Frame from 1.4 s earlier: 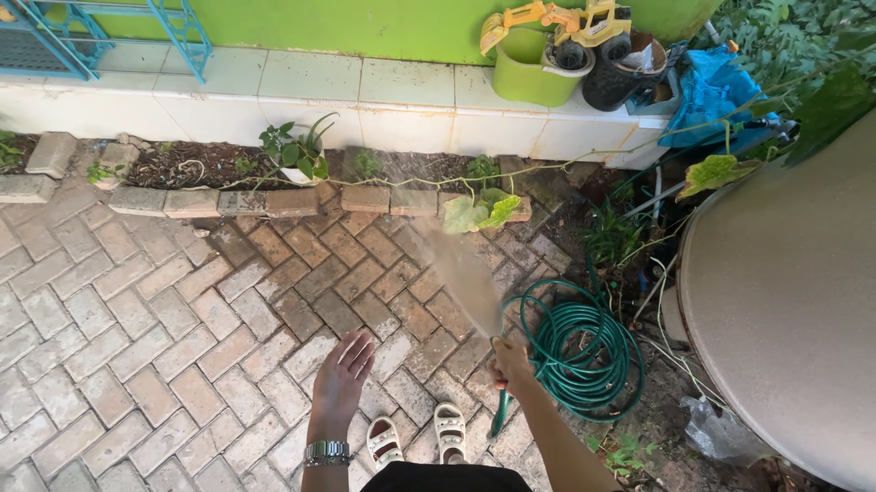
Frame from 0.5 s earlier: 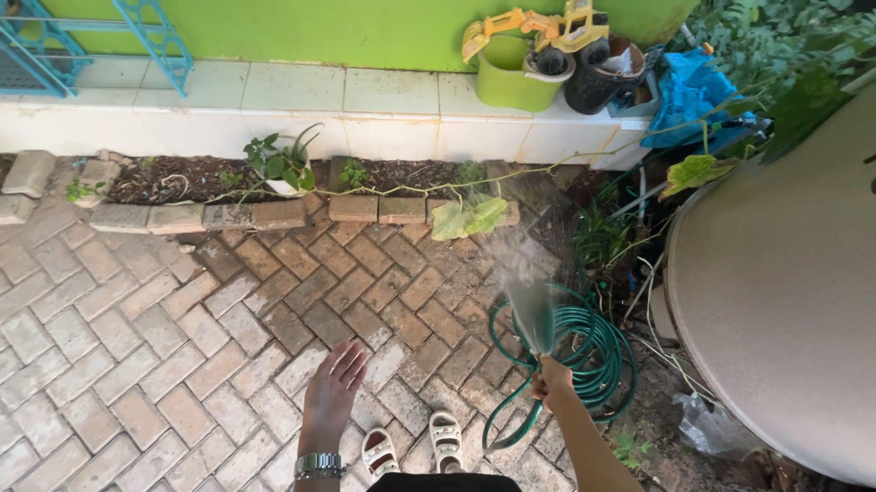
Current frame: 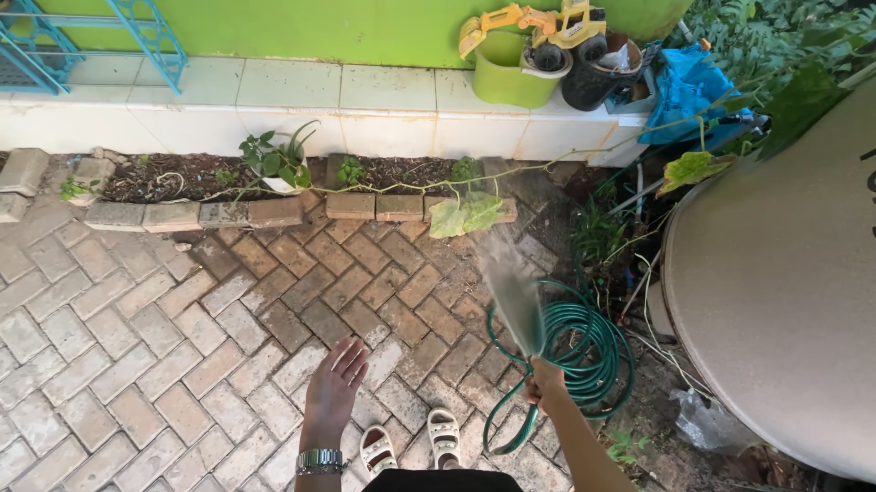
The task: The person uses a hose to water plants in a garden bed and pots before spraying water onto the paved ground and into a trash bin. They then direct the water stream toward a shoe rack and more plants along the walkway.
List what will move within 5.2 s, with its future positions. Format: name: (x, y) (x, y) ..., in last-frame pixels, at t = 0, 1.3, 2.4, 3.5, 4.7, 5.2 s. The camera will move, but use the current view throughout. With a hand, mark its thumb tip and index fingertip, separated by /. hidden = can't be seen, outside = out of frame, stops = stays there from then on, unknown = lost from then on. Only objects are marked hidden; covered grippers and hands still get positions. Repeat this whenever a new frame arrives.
green garden hose with spray nozzle: (532, 410) (504, 400) (516, 402) (539, 408) (522, 407) (516, 405)
left hand: (333, 351)/(350, 340) (325, 353)/(343, 341) (325, 353)/(342, 341) (329, 350)/(346, 339) (323, 355)/(341, 342) (317, 362)/(336, 349)
right hand: (533, 356)/(532, 369) (488, 344)/(480, 347) (505, 349)/(501, 358) (542, 360)/(543, 373) (511, 354)/(505, 357) (500, 350)/(493, 353)

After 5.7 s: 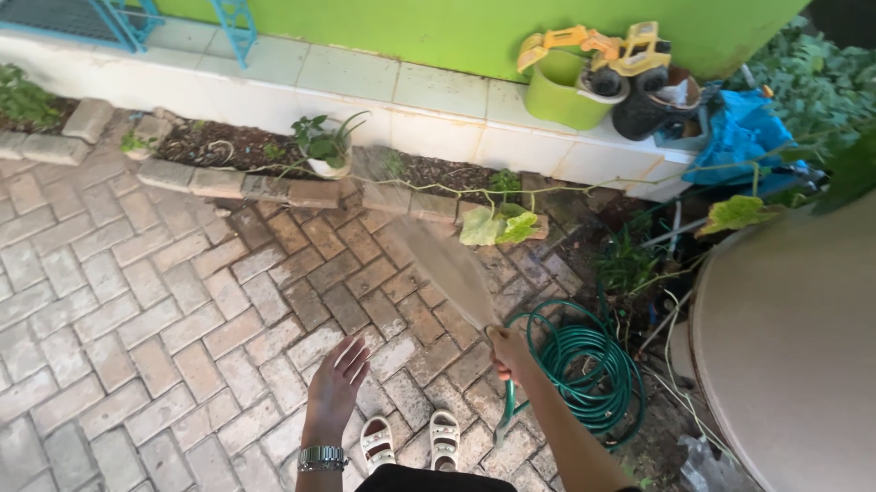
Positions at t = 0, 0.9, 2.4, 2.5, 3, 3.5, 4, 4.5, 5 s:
green garden hose with spray nozzle: (509, 390) (428, 307) (416, 283) (417, 284) (392, 287) (389, 288) (379, 282) (374, 278) (324, 274)
left hand: (335, 350)/(352, 339) (351, 303)/(360, 299) (417, 296)/(421, 312) (416, 295)/(420, 311) (387, 298)/(389, 316) (381, 300)/(386, 319) (370, 291)/(373, 312) (365, 286)/(368, 306) (313, 283)/(310, 308)
right hand: (488, 330)/(482, 333) (411, 256)/(408, 258) (406, 237)/(404, 244) (406, 237)/(404, 245) (384, 242)/(383, 247) (385, 242)/(381, 248) (378, 238)/(376, 244) (372, 233)/(373, 240) (333, 230)/(329, 234)

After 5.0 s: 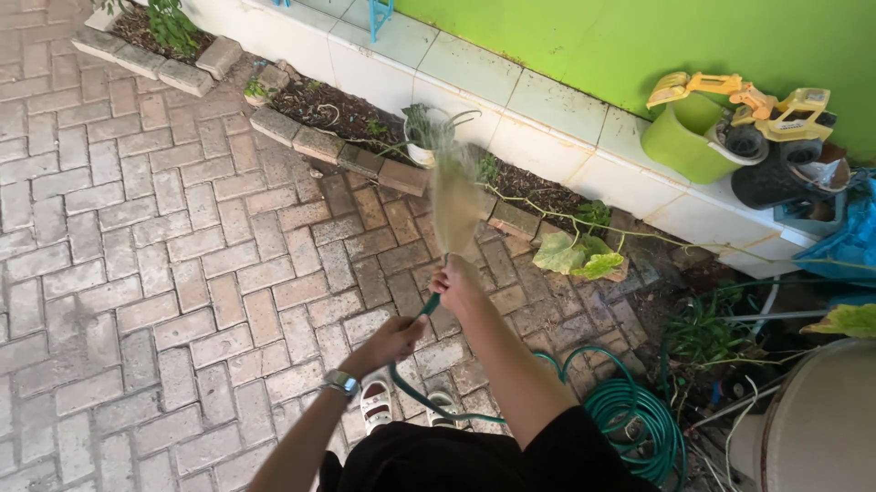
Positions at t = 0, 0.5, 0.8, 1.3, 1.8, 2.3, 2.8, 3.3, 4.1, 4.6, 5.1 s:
green garden hose with spray nozzle: (431, 303) (365, 297) (357, 300) (397, 301) (448, 312) (464, 320) (453, 325) (437, 326) (453, 335) (477, 348) (475, 351)
left hand: (424, 316)/(413, 340) (356, 311)/(342, 335) (348, 314)/(328, 339) (394, 317)/(375, 341) (447, 325)/(438, 348) (462, 333)/(450, 356) (455, 341)/(444, 365) (440, 340)/(434, 366) (452, 349)/(444, 372) (476, 362)/(465, 385) (473, 362)/(465, 390)
right hand: (447, 255)/(442, 259) (394, 251)/(384, 251) (388, 253)/(381, 253) (412, 250)/(407, 251) (458, 260)/(456, 271) (464, 270)/(464, 275) (445, 273)/(439, 275) (427, 268)/(419, 273) (449, 281)/(449, 290) (482, 297)/(482, 303) (470, 295)/(472, 305)

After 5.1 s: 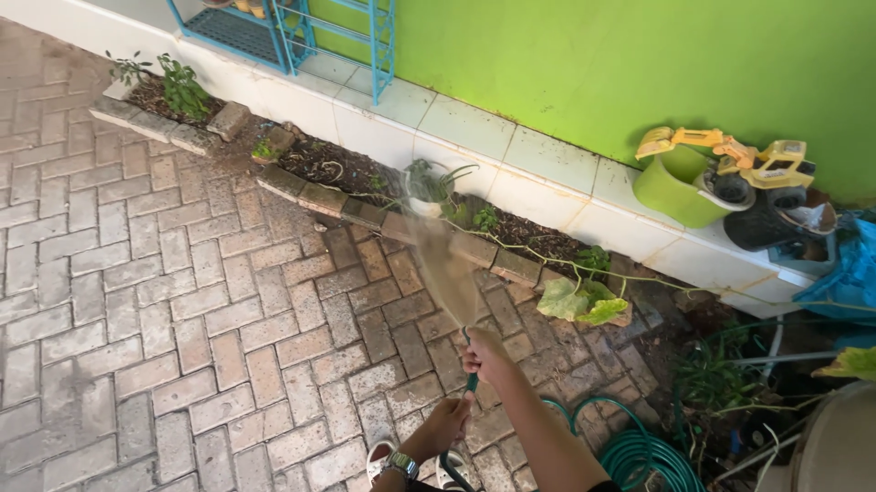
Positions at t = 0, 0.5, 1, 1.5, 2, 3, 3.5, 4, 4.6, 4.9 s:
green garden hose with spray nozzle: (472, 383) (457, 382) (452, 385) (451, 386) (456, 381) (465, 391) (491, 397) stops
left hand: (471, 393)/(464, 423) (457, 390)/(452, 421) (453, 393)/(450, 424) (444, 371)/(450, 405) (453, 358)/(459, 384) (458, 368)/(467, 394) (490, 372)/(492, 404) (502, 375)/(501, 408) (495, 373)/(497, 407) (492, 373)/(495, 406)
right hand: (465, 327)/(468, 338) (446, 327)/(439, 333) (441, 328)/(434, 333) (448, 323)/(444, 332) (443, 319)/(436, 323) (447, 328)/(441, 338) (489, 339)/(484, 346) (494, 342)/(490, 352) (486, 341)/(479, 346) (480, 341)/(475, 346)

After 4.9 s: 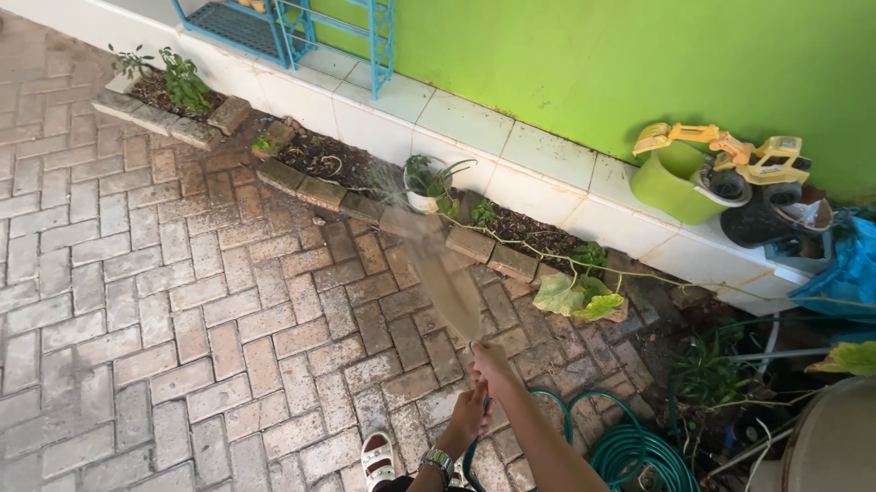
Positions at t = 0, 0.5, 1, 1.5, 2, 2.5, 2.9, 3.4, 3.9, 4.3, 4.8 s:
green garden hose with spray nozzle: (486, 399) (488, 403) (482, 398) (464, 396) (467, 396) (481, 396) (480, 392) (467, 387) (473, 394) (484, 401) (489, 401)
left hand: (483, 375)/(487, 407) (485, 379)/(489, 411) (481, 378)/(485, 410) (459, 377)/(466, 405) (461, 378)/(469, 407) (480, 373)/(482, 406) (478, 369)/(481, 402) (464, 368)/(470, 396) (468, 371)/(475, 401) (481, 375)/(485, 407) (486, 375)/(488, 410)
right hand: (472, 343)/(467, 348) (476, 353)/(476, 361) (468, 345)/(464, 352) (441, 342)/(434, 347) (447, 345)/(442, 352) (473, 345)/(467, 350) (466, 339)/(461, 345) (448, 332)/(442, 336) (453, 340)/(446, 345) (472, 349)/(469, 355) (482, 350)/(476, 357)

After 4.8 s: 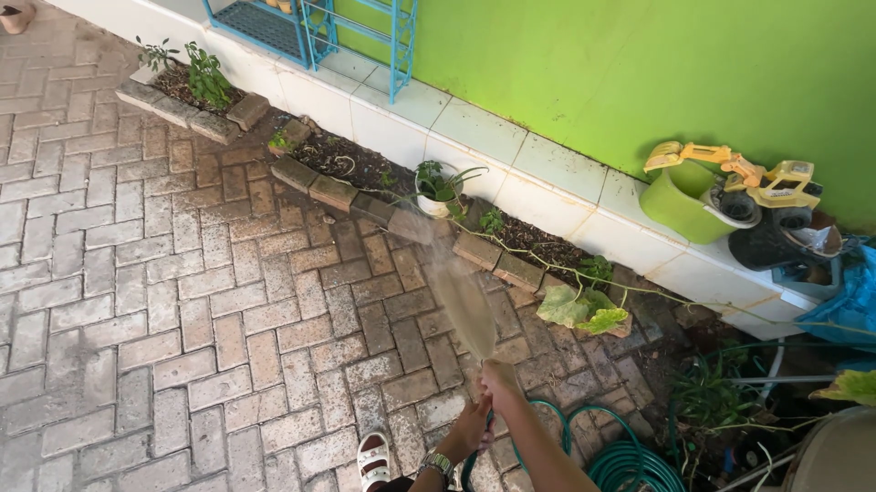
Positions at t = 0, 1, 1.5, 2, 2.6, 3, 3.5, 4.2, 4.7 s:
green garden hose with spray nozzle: (490, 414) (456, 384) (381, 356) (295, 320) (250, 260) (232, 241) (209, 219) (231, 212) (240, 216)
left hand: (489, 388)/(488, 423) (454, 363)/(459, 391) (376, 334)/(383, 361) (288, 300)/(298, 328) (244, 238)/(249, 261) (219, 218)/(224, 243) (201, 194)/(205, 218) (220, 186)/(223, 206) (234, 193)/(235, 213)
right hand: (485, 363)/(479, 369) (444, 327)/(440, 335) (367, 295)/(364, 305) (277, 265)/(277, 277) (241, 213)/(245, 224) (228, 198)/(225, 209) (207, 174)/(203, 185) (232, 174)/(229, 181) (242, 176)/(239, 181)

